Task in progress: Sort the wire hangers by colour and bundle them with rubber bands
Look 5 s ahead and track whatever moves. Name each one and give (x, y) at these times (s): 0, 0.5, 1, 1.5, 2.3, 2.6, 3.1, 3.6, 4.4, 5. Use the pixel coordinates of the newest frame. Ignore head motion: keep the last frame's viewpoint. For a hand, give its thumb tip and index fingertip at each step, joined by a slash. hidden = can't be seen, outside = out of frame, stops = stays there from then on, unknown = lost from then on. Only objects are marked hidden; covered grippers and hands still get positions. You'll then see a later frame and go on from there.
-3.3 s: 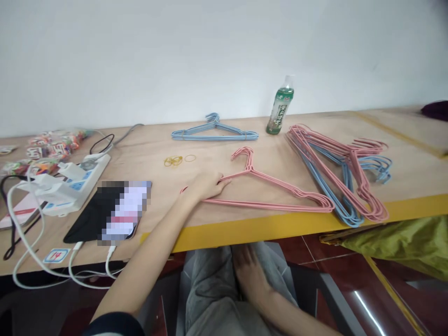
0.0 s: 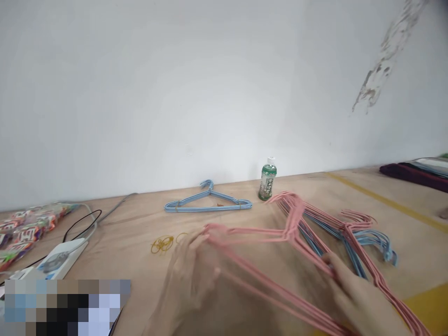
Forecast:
bunch of blue wire hangers: (209, 201) (209, 201) (209, 201) (208, 203) (227, 223) (226, 227) (228, 226) (229, 227) (231, 229) (241, 212)
yellow rubber band: (177, 205) (177, 205) (177, 205) (177, 205) (182, 231) (176, 240) (170, 243) (167, 242) (165, 245) (167, 240)
left hand: (211, 264)/(206, 236) (197, 249)/(196, 252) (189, 244)/(190, 246) (203, 253)/(205, 259) (177, 237)/(162, 227) (175, 242)/(172, 236) (167, 243)/(170, 238) (163, 239)/(164, 238) (163, 241)/(166, 242) (171, 239)/(168, 237)

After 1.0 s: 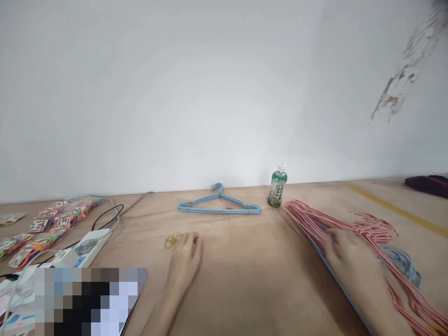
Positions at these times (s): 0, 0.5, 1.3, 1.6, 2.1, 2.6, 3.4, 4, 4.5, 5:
bunch of blue wire hangers: (220, 203) (218, 204) (236, 224) (235, 228) (237, 228) (238, 229) (240, 230) (250, 215) (243, 218) (240, 221)
yellow rubber band: (189, 205) (189, 205) (193, 230) (187, 237) (182, 239) (178, 239) (176, 241) (178, 237) (170, 236) hidden
left hand: (201, 241)/(201, 243) (213, 251)/(214, 257) (190, 233)/(177, 223) (188, 238)/(185, 232) (180, 238)/(183, 234) (177, 235)/(178, 234) (177, 236)/(179, 238) (184, 235)/(181, 233) (173, 234)/(175, 236) (170, 228)/(175, 232)
right hand: (313, 242)/(308, 242) (230, 215)/(236, 204) (260, 237)/(264, 216) (262, 238)/(263, 217) (264, 239)/(266, 215) (268, 237)/(269, 218) (280, 231)/(272, 221) (268, 230)/(278, 209) (265, 232)/(273, 210) (264, 234)/(269, 212)

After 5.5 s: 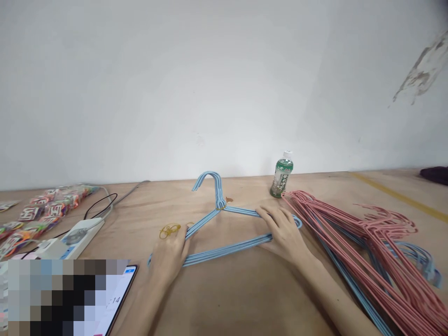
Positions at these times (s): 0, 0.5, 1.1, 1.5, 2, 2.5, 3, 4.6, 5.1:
bunch of blue wire hangers: (224, 230) (211, 225) (211, 226) (211, 227) (210, 225) (199, 214) (216, 227) (244, 261) (246, 263)
yellow rubber band: hidden (263, 215) (273, 215) (276, 216) (281, 220) (220, 232) (206, 233) stops
yellow rubber band: (221, 204) (221, 204) (221, 204) (221, 204) (221, 204) (221, 204) (221, 204) (246, 225) (248, 217)
left hand: (186, 237)/(187, 233) (172, 236)/(172, 235) (171, 236)/(170, 236) (171, 237)/(170, 235) (171, 235)/(172, 234) (171, 226)/(170, 234) (180, 233)/(179, 238) (205, 256)/(207, 256) (214, 257)/(207, 261)
right hand: (257, 235)/(257, 208) (264, 218)/(267, 203) (276, 216)/(270, 205) (277, 217)/(268, 208) (274, 214)/(271, 213) (218, 233)/(212, 229) (277, 199)/(273, 198) (253, 222)/(250, 227) (251, 215)/(249, 218)

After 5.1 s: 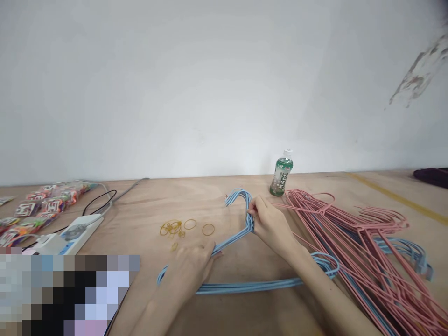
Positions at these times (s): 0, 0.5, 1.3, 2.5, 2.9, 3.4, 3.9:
bunch of blue wire hangers: (249, 259) (248, 257) (247, 255) (257, 262) (259, 265) (260, 266) (262, 272)
yellow rubber band: (250, 214) (251, 208) (250, 211) (257, 209) (258, 207) (258, 198) (253, 196)
right hand: (253, 211)/(252, 214) (254, 204)/(250, 205) (254, 213)/(249, 214) (262, 204)/(256, 204) (262, 200)/(258, 202) (263, 200)/(254, 198) (253, 194)/(248, 200)

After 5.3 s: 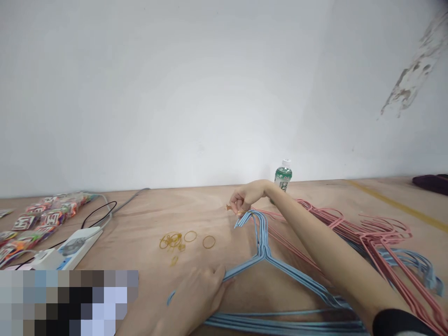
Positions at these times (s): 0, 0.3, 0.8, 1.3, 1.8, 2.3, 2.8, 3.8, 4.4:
bunch of blue wire hangers: (265, 289) (267, 291) (265, 294) (264, 293) (264, 294) (265, 295) (265, 296) (264, 305) (264, 302)
yellow rubber band: (242, 216) (241, 219) (240, 224) (240, 227) (239, 232) (237, 233) (239, 232) (187, 240) hidden
left hand: (226, 278)/(216, 283) (222, 279)/(218, 281) (220, 278)/(217, 282) (216, 280)/(216, 283) (216, 281)/(216, 283) (217, 281)/(218, 282) (219, 281)/(219, 283) (221, 281)/(219, 286) (216, 280)/(216, 284)
right hand: (241, 220)/(239, 214) (242, 225)/(239, 219) (238, 229)/(238, 226) (236, 230)/(237, 227) (237, 233)/(237, 229) (238, 235)/(238, 231) (240, 236)/(241, 236) (194, 223)/(178, 223) (292, 264)/(308, 282)

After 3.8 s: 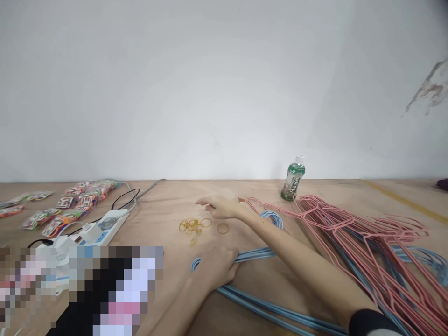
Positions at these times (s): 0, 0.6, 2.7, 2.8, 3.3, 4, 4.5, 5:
bunch of blue wire hangers: (275, 283) (274, 281) (275, 277) (276, 277) (274, 266) (282, 275) (283, 277) (257, 193)
left hand: (235, 261)/(233, 265) (231, 259)/(230, 263) (229, 255)/(229, 256) (228, 255)/(229, 256) (227, 245)/(228, 241) (230, 263)/(237, 259) (227, 257)/(239, 249) (219, 225)/(212, 204)
right hand: (211, 209)/(197, 209) (303, 249)/(318, 265) (335, 283)/(324, 275) (324, 289)/(317, 270) (326, 276)/(313, 268) (321, 284)/(320, 270) (351, 302)/(340, 287) (297, 209)/(303, 219)

